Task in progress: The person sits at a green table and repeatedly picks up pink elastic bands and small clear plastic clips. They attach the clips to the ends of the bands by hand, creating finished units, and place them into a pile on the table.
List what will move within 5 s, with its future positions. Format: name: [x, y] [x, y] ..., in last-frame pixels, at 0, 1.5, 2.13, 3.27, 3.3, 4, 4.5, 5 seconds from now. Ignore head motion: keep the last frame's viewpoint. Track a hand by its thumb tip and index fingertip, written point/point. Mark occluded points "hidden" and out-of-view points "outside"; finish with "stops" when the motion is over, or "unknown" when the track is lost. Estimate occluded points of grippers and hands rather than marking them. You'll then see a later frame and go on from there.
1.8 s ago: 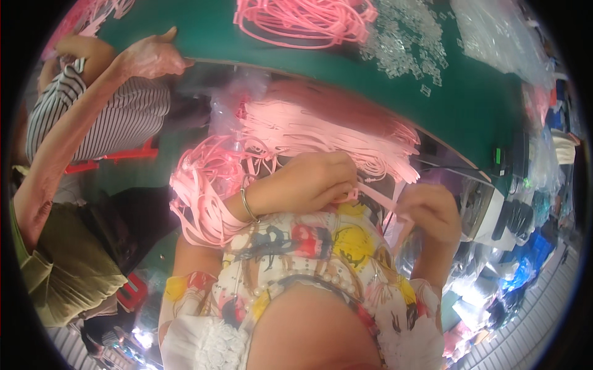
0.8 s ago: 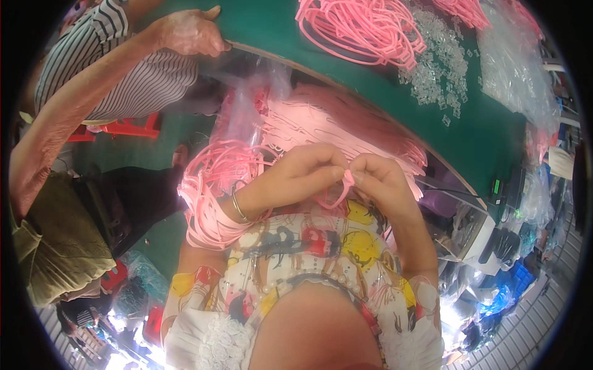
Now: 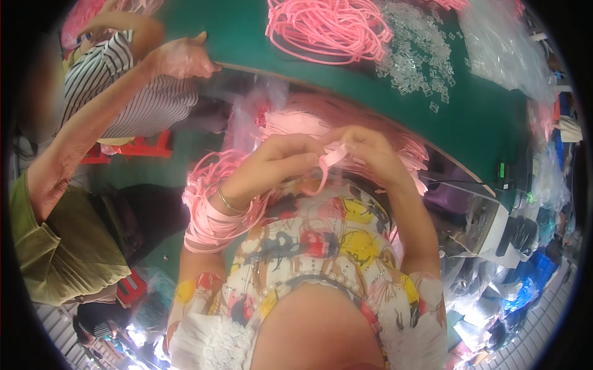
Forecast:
pink goggle frame: [322, 178] [293, 193] [316, 185] hidden hidden hidden hidden hidden
pale pink elastic strap: [335, 155] [330, 170] [344, 179] [334, 177] [333, 177] [333, 177] [330, 172] [325, 156]
clear plastic clip: [434, 107] [434, 107] [434, 107] [330, 165] [330, 165] [328, 163] [329, 165] [331, 158]
left hand: [316, 159]/[322, 162] [302, 181]/[297, 187] [324, 189]/[322, 194] [321, 178]/[320, 182] [320, 178]/[320, 182] [327, 176]/[330, 168] [323, 177]/[331, 159] [327, 161]/[328, 151]
right hand: [344, 143]/[340, 150] [360, 158]/[351, 151] [413, 123]/[415, 115] [340, 167]/[337, 160] [340, 167]/[337, 160] [341, 169]/[337, 167] [340, 172]/[339, 174] [339, 161]/[340, 154]

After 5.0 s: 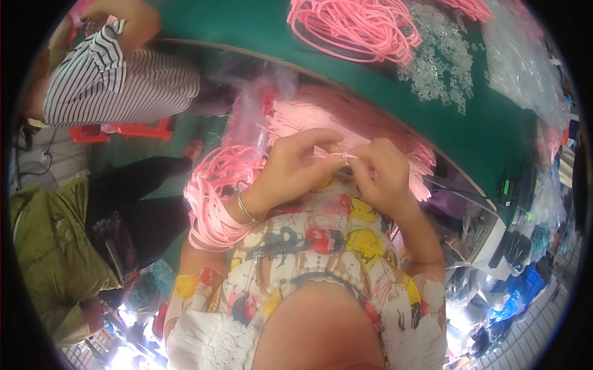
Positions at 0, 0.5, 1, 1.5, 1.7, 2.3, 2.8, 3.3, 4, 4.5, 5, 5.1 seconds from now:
pink goggle frame: hidden hidden hidden hidden [322, 192] [322, 185] [396, 131] [441, 151] [367, 159] [372, 165] [370, 169] [368, 172]
pale pink elastic strap: [337, 155] [347, 171] [337, 166] [343, 182] [344, 173] [344, 163] [407, 196] [350, 156] [341, 141] [357, 146] [355, 147] [360, 148]
clear plastic clip: [346, 159] [346, 169] [336, 169] [344, 183] [339, 175] [333, 167] [453, 180] hidden hidden hidden hidden hidden
left hand: [340, 161]/[341, 150] [343, 180]/[337, 169] [323, 170]/[324, 159] [335, 184]/[337, 182] [333, 174]/[332, 184] [328, 158]/[331, 168] [313, 154]/[323, 163] [268, 108]/[278, 98] [356, 143]/[366, 156] [352, 158]/[365, 147] [353, 151]/[357, 139] [362, 151]/[359, 142]
right hand: [351, 162]/[353, 155] [354, 176]/[355, 166] [345, 170]/[347, 172] [344, 170]/[343, 181] [347, 171]/[346, 179] [340, 171]/[341, 162] [454, 188]/[432, 165] [487, 209]/[468, 185] [352, 181]/[374, 131] [363, 188]/[378, 135] [358, 186]/[367, 139] [353, 180]/[366, 135]

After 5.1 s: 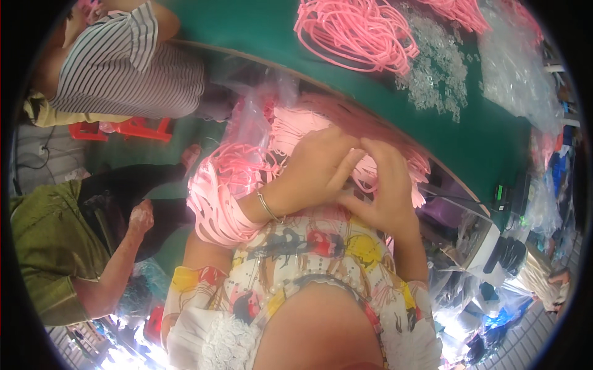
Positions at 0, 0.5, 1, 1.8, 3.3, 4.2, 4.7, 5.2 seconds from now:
pink goggle frame: [365, 176] [367, 172] [389, 182] [410, 171] [401, 178] [406, 188] [385, 173] [383, 173]
pale pink elastic strap: [358, 153] [355, 161] [360, 174] [381, 191] [369, 193] [369, 197] [362, 213] [371, 193]
clear plastic clip: hidden hidden hidden hidden [380, 116] [382, 187] [377, 184] [372, 182]
left hand: [359, 155]/[357, 147] [345, 146]/[348, 143] [339, 168]/[335, 179] [368, 181]/[359, 186] [369, 122]/[375, 114] [372, 187]/[377, 185] [354, 195]/[375, 199] [361, 194]/[367, 180]
right hand: [351, 184]/[364, 141] [357, 172]/[363, 152] [367, 194]/[375, 169] [401, 199]/[401, 201] [387, 206]/[389, 208] [388, 197]/[391, 198] [383, 196]/[380, 199] [379, 191]/[379, 195]

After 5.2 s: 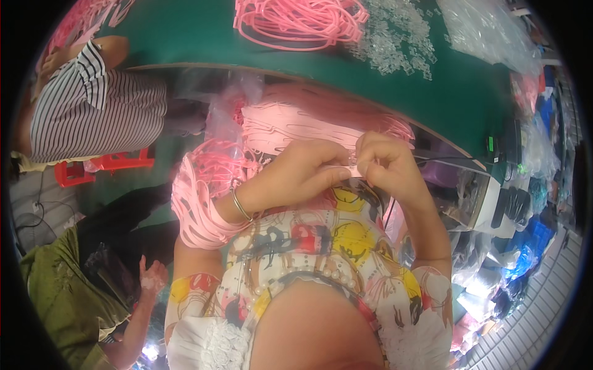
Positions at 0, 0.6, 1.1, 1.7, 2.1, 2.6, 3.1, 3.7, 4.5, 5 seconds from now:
pink goggle frame: [361, 148] [354, 152] [341, 128] [335, 127] [345, 143] [343, 172] [345, 169] [352, 171] [363, 154] [314, 121]
pale pink elastic strap: [353, 171] [349, 174] [335, 178] [332, 167] [339, 163] [332, 164] [329, 155] [330, 158] [332, 148] [298, 144]
clear plastic clip: [352, 160] [347, 174] [345, 168] [347, 167] [340, 163] [331, 163] [328, 152] [330, 157] [334, 148] [312, 92]
left hand: [343, 175]/[346, 159] [338, 178]/[340, 174] [333, 167]/[341, 176] [339, 172]/[337, 168] [331, 166]/[331, 164] [326, 167]/[329, 160] [321, 156]/[323, 152] [325, 159]/[327, 167] [318, 144]/[324, 152] [293, 126]/[311, 122]
right hand: [361, 168]/[362, 172] [352, 177]/[354, 176] [348, 169]/[351, 164] [349, 171]/[355, 168] [346, 167]/[351, 167] [338, 161]/[340, 171] [335, 153]/[337, 163] [339, 156]/[338, 163] [348, 162]/[343, 145] [357, 123]/[360, 91]

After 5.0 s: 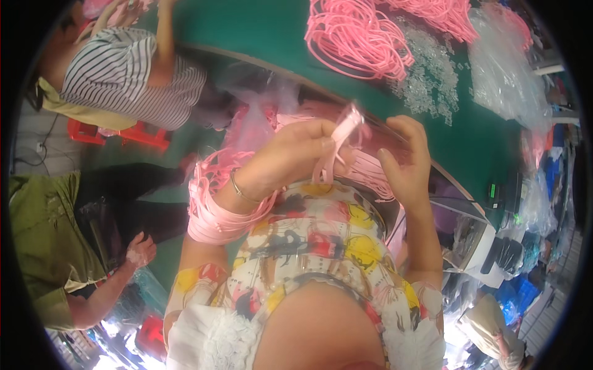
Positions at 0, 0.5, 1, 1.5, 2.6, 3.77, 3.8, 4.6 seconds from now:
pink goggle frame: [350, 139] [283, 119] hidden hidden hidden hidden hidden hidden
pale pink elastic strap: [332, 155] [284, 145] [211, 193] hidden hidden hidden hidden hidden
pink goggle frame: hidden hidden hidden hidden [375, 66] [343, 189] [345, 190] [374, 204]
left hand: [332, 138]/[346, 139] [263, 119]/[281, 103] [359, 182]/[368, 177] [339, 108]/[343, 92] [364, 87]/[373, 58] [334, 186]/[342, 179] [338, 189]/[344, 182] [375, 197]/[379, 195]
right hand: [383, 150]/[391, 122] [291, 176]/[277, 174] [221, 196]/[228, 187] [408, 76]/[420, 65] [402, 72]/[406, 71] [397, 187]/[399, 179] [396, 188]/[399, 179] [394, 199]/[392, 190]

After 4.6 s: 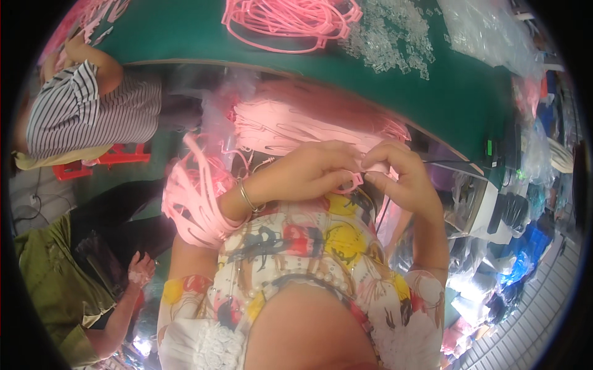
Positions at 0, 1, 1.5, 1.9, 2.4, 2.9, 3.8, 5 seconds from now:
pink goggle frame: [350, 184] [299, 176] [309, 167] [305, 167] [282, 177] [274, 182] [274, 177] hidden
pale pink elastic strap: [374, 168] [321, 154] [320, 151] [318, 145] [310, 148] [314, 155] [312, 167] [328, 169]
clear plastic clip: [424, 75] [424, 75] [424, 75] [424, 75] [424, 75] [424, 75] [424, 75] [354, 139]
left hand: [349, 177]/[355, 172] [293, 151]/[302, 149] [302, 149]/[310, 149] [299, 154]/[309, 153] [292, 151]/[292, 162] [290, 165]/[288, 172] [294, 177]/[295, 179] [308, 179]/[307, 178]
right hand: [373, 175]/[369, 165] [331, 147]/[327, 153] [314, 154]/[323, 140] [325, 132]/[324, 133] [325, 143]/[320, 143] [342, 142]/[327, 135] [332, 160]/[330, 154] [357, 128]/[355, 124]

